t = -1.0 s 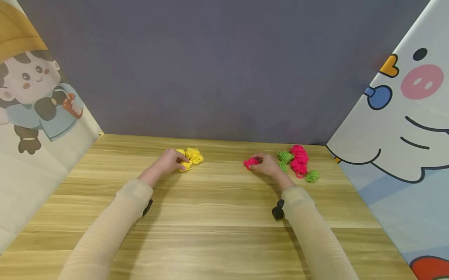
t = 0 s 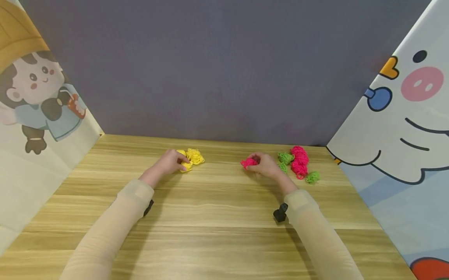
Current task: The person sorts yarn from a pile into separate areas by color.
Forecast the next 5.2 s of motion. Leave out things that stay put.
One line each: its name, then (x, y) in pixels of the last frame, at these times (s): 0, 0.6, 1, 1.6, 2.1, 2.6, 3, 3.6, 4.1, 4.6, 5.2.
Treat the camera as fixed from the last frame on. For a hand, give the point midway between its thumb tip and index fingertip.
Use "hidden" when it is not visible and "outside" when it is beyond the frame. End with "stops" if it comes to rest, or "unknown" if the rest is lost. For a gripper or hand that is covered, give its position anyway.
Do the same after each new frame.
small pink yarn ball: (249, 163) (242, 163) (236, 164) (226, 167) (214, 175) (202, 183) (197, 186) stops
right hand: (250, 164) (243, 164) (236, 165) (226, 169) (215, 177) (202, 185) (197, 189) (197, 191) (198, 187) (204, 181) (216, 174)

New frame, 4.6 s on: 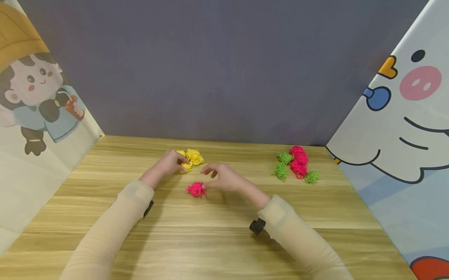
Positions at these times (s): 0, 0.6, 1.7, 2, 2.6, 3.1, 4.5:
right hand: (203, 181) (215, 174) (254, 159) (266, 156) (291, 152) (302, 149) (306, 161)

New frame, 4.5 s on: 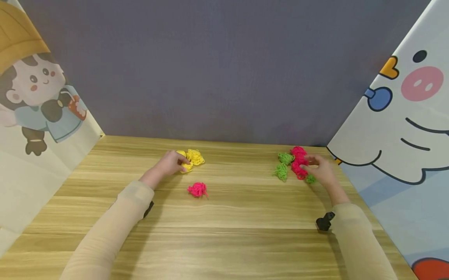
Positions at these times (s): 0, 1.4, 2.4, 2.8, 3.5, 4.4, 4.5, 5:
pink yarn ball with loose strand: (299, 169) (298, 168) (298, 164) (298, 160) (288, 159) (260, 171) (257, 172) (240, 177)
right hand: (306, 162) (302, 170) (301, 166) (301, 161) (290, 161) (262, 174) (259, 175) (242, 179)

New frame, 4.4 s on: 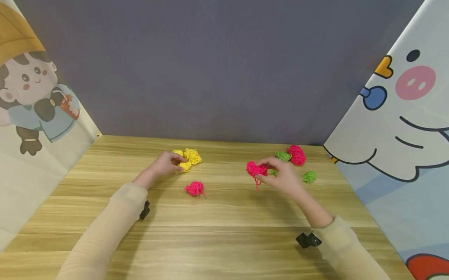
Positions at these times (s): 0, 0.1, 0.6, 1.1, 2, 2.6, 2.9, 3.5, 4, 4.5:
pink yarn ball with loose strand: (257, 170) (254, 170) (237, 175) (226, 180) (216, 186) (213, 188) stops
right hand: (259, 172) (256, 173) (239, 178) (226, 184) (217, 189) (215, 191) (213, 192) (215, 189) (220, 184) (230, 178)

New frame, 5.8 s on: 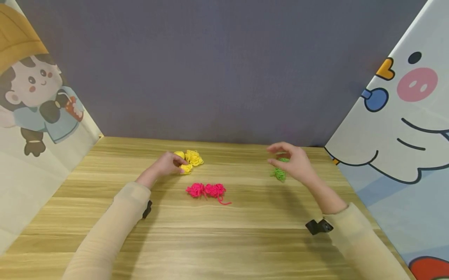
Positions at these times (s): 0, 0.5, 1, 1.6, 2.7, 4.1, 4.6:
right hand: (270, 156) (284, 150) (296, 146) (305, 148) (306, 152) (305, 156) (309, 155)

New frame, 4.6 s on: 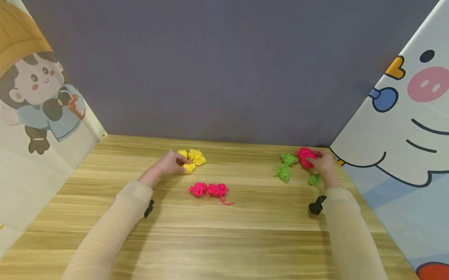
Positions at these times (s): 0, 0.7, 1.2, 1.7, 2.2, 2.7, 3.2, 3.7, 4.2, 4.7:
large pink yarn skein: (307, 157) (309, 153) (311, 146) (309, 138) (304, 132) (297, 131) (287, 136) (274, 144) (256, 159) (237, 174)
right hand: (314, 155) (316, 150) (319, 143) (317, 134) (312, 129) (304, 129) (295, 134) (282, 144) (264, 160) (244, 176)

